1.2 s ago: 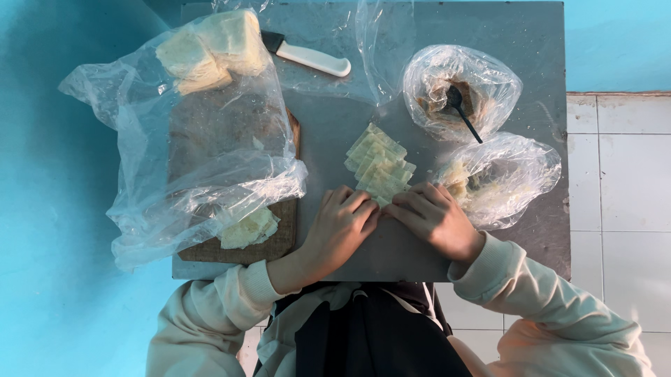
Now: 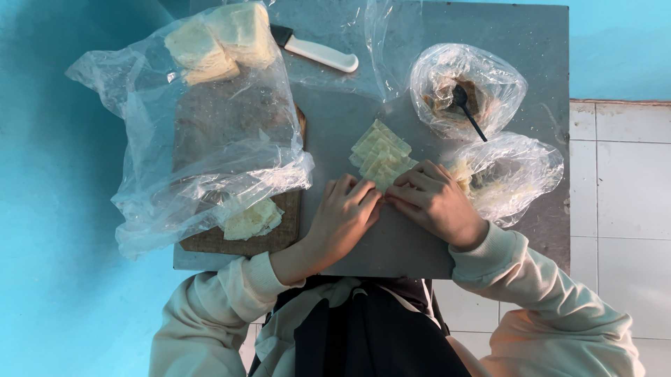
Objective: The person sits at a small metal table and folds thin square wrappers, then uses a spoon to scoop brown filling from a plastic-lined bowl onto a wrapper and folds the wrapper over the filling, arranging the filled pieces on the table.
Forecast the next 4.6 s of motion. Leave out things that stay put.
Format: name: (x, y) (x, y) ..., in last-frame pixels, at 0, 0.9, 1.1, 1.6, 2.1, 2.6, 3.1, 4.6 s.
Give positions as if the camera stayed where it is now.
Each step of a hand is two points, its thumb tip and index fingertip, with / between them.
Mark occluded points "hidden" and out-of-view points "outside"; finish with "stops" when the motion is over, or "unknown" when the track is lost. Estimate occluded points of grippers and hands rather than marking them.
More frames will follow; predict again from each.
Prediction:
thin pale wrapper with filling: (383, 196) (380, 192) (382, 193) (379, 192) (415, 209) hidden hidden hidden
left hand: (377, 211)/(378, 198) (374, 203)/(376, 189) (374, 202)/(375, 189) (378, 206)/(371, 173) (378, 203)/(365, 175) (374, 196)/(358, 184) (370, 192)/(358, 190) (374, 201)/(367, 189)
right hand: (397, 204)/(392, 192) (396, 200)/(389, 186) (396, 202)/(389, 191) (396, 194)/(390, 179) (434, 226)/(434, 202) (447, 294)/(434, 287) (425, 190)/(419, 179) (464, 138)/(483, 110)

